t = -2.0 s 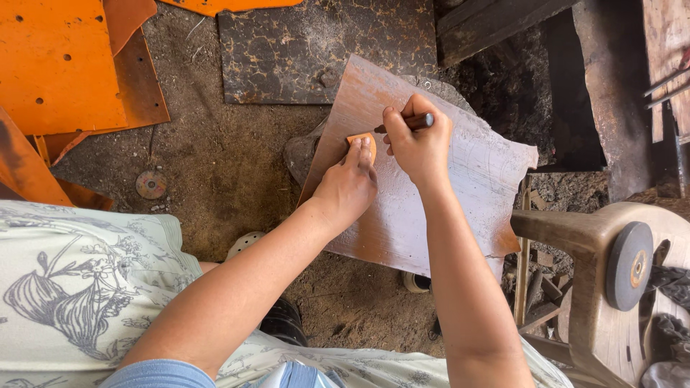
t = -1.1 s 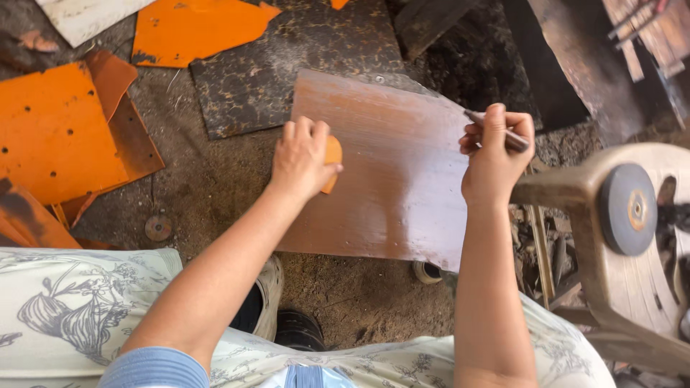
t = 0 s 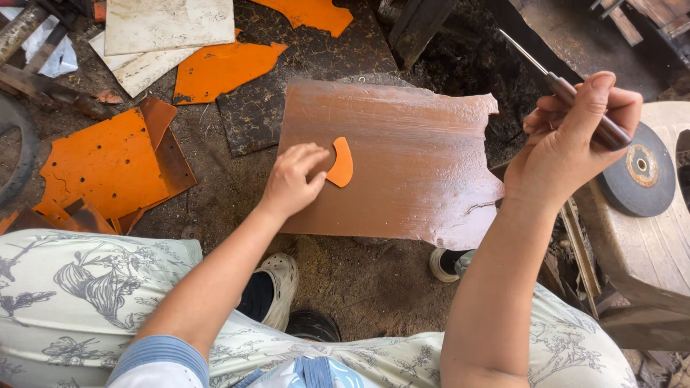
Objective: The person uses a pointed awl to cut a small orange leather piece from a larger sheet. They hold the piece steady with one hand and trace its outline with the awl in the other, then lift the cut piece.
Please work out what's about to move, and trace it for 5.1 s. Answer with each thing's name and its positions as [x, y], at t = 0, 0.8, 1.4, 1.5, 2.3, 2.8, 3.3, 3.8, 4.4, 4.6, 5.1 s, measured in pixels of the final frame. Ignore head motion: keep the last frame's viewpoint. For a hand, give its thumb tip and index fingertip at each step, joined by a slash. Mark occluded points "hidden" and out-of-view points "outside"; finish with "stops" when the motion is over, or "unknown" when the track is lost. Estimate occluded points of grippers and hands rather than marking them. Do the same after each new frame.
awl with dark wooden handle: [567, 92] [544, 91] [538, 85] [532, 84] [368, 137] [365, 137] [372, 150] [414, 148] stops
left hand: [323, 174]/[326, 152] [345, 189]/[337, 148] [315, 145]/[314, 119] [327, 156]/[326, 131] [341, 182]/[338, 159] [335, 179]/[339, 159] [335, 179]/[340, 162] [333, 179]/[333, 152] [336, 183]/[334, 152] [336, 181]/[333, 138] [332, 163]/[333, 136]
right hand: [602, 88]/[579, 108] [580, 83]/[557, 109] [574, 84]/[555, 102] [568, 83]/[549, 103] [364, 125]/[371, 143] [360, 125]/[369, 140] [367, 136]/[377, 151] [410, 138]/[413, 137] [409, 142]/[412, 141] stops

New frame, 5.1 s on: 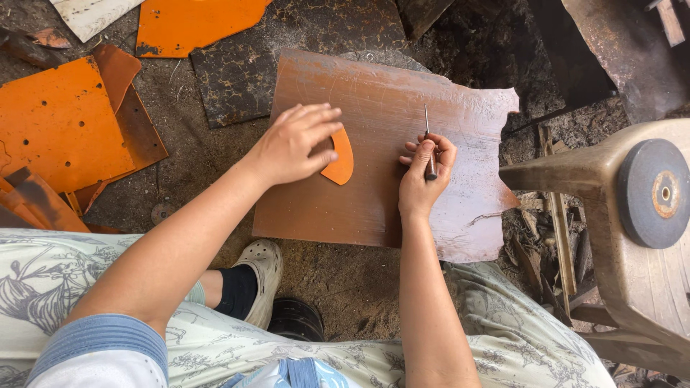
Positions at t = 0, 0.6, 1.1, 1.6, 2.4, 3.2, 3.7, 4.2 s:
awl with dark wooden handle: [428, 147] [385, 146] [377, 126] [380, 144] [376, 220] [342, 204] [408, 192] [450, 147]
left hand: [334, 156]/[338, 125] [337, 180]/[339, 144] [335, 180]/[336, 144] [336, 176]/[337, 144] [335, 176]/[338, 143] [330, 171]/[337, 147] [337, 155]/[340, 152] [341, 156]/[336, 125]
right hand: [427, 142]/[428, 138] [381, 131]/[387, 148] [368, 113]/[382, 130] [377, 131]/[387, 149] [374, 199]/[375, 218] [341, 185]/[350, 208] [412, 176]/[414, 189] [452, 131]/[451, 137]

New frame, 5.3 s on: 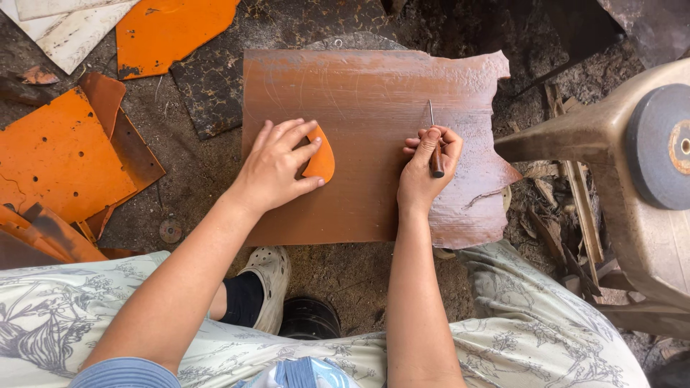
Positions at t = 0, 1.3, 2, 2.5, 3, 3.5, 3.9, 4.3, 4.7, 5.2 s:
awl with dark wooden handle: [434, 142] [309, 123] [295, 120] [298, 72] [352, 69] [321, 91] [313, 85] [312, 82] [303, 80] [328, 85]
small curved orange piece: [321, 156] [328, 146] [322, 144] [319, 142] [307, 139] stops
left hand: [321, 184]/[318, 142] [346, 189]/[344, 166] [338, 191]/[339, 172] [335, 186]/[332, 165] [314, 186]/[313, 172] [311, 182]/[316, 166] [309, 183]/[314, 168] [309, 183]/[315, 167] [308, 184]/[315, 170] [309, 180]/[312, 153]
right hand: [434, 130]/[433, 130] [292, 113]/[310, 124] [278, 117]/[299, 122] [275, 58]/[298, 68] [344, 70]/[348, 63] [305, 86]/[321, 97] [293, 86]/[313, 96] [292, 85]/[312, 94] [286, 86]/[306, 89] [311, 81]/[331, 91]

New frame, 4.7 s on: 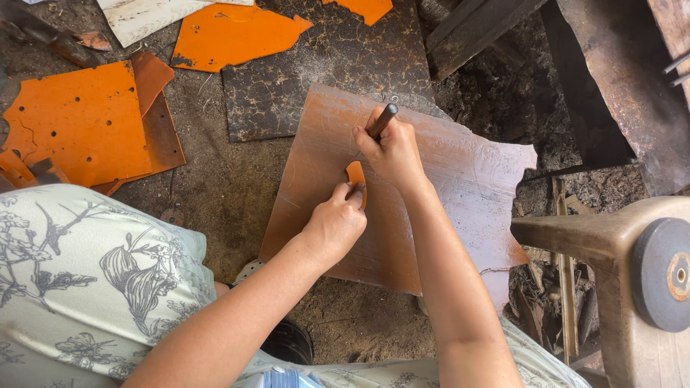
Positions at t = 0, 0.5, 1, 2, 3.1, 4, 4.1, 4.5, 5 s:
awl with dark wooden handle: [374, 129] [394, 140] [398, 182] outside outside outside [664, 284] [491, 201] [444, 172]
small curved orange piece: [358, 179] [359, 179] [365, 181] [363, 178] [401, 208] [401, 197] stops
left hand: [345, 217]/[354, 207] [347, 215]/[356, 191] [354, 216]/[360, 206] [358, 195]/[356, 179] [395, 237]/[397, 187] [376, 183]/[380, 155] [386, 200]/[393, 176] [389, 218]/[395, 187] [382, 222]/[391, 185]
right hand: [357, 130]/[373, 138] [380, 132]/[395, 145] [384, 169]/[402, 183] outside outside outside [684, 278]/[658, 253] [487, 179]/[484, 199] [441, 153]/[449, 178]

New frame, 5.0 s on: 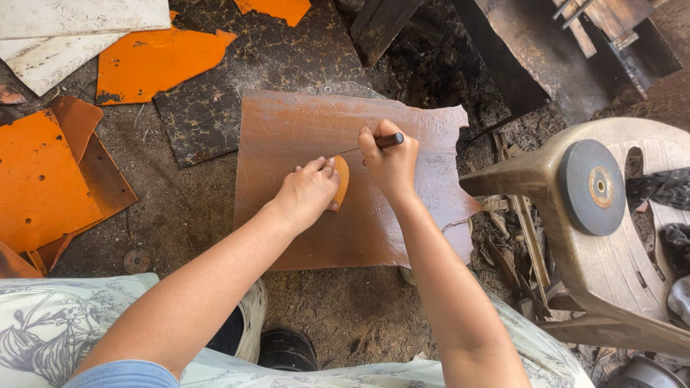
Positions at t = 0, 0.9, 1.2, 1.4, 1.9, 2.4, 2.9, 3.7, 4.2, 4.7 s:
awl with dark wooden handle: [371, 145] [388, 185] [371, 231] [366, 239] [359, 236] [357, 227] [411, 224] [420, 157] [430, 148] [364, 128]
small curved orange piece: [341, 181] [342, 181] [342, 179] [341, 180] [343, 179] [344, 177] [343, 162] [343, 167] [342, 169] [338, 164]
left hand: [332, 208]/[331, 171] [333, 207]/[333, 170] [335, 207]/[334, 172] [335, 205]/[332, 165] [336, 199]/[328, 174] [334, 198]/[332, 174] [331, 190]/[332, 185] [343, 193]/[337, 169] [345, 195]/[338, 173] [333, 195]/[333, 186]
right hand: [364, 128]/[377, 150] [382, 170]/[391, 189] [368, 213]/[373, 236] [362, 220]/[366, 243] [356, 216]/[360, 238] [347, 205]/[354, 229] [411, 202]/[409, 218] [422, 143]/[413, 148] [444, 142]/[431, 138] [352, 110]/[357, 133]

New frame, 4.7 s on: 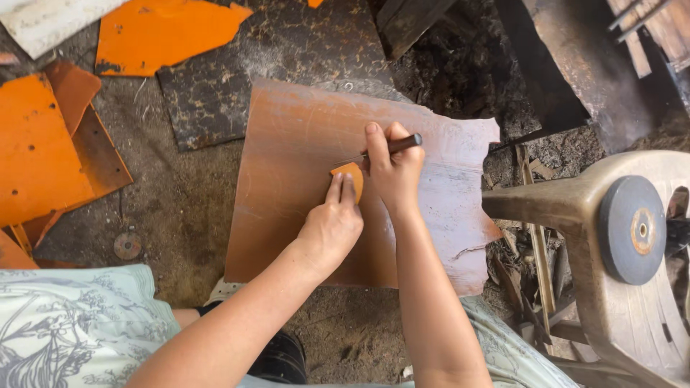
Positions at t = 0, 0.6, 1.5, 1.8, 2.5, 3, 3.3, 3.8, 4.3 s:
awl with dark wooden handle: [386, 149] [373, 148] [452, 190] [449, 247] [375, 252] [373, 244] [374, 232] [386, 240] [381, 251]
small curved orange piece: [350, 180] [350, 181] [358, 193] [365, 203] [365, 206] [366, 202] [368, 193] [366, 211] [364, 211]
left hand: [341, 214]/[343, 204] [338, 213]/[343, 200] [345, 214]/[350, 204] [353, 217]/[350, 210] [357, 237]/[374, 158] [354, 234]/[368, 168] [355, 232]/[368, 193] [356, 242]/[367, 193] [358, 216]/[361, 198]
right hand: [375, 128]/[378, 153] [359, 128]/[368, 153] [496, 186]/[456, 180] [479, 244]/[455, 242] [367, 240]/[373, 241] [362, 233]/[369, 235] [362, 218]/[372, 222] [378, 229]/[385, 243] [376, 235]/[381, 249]

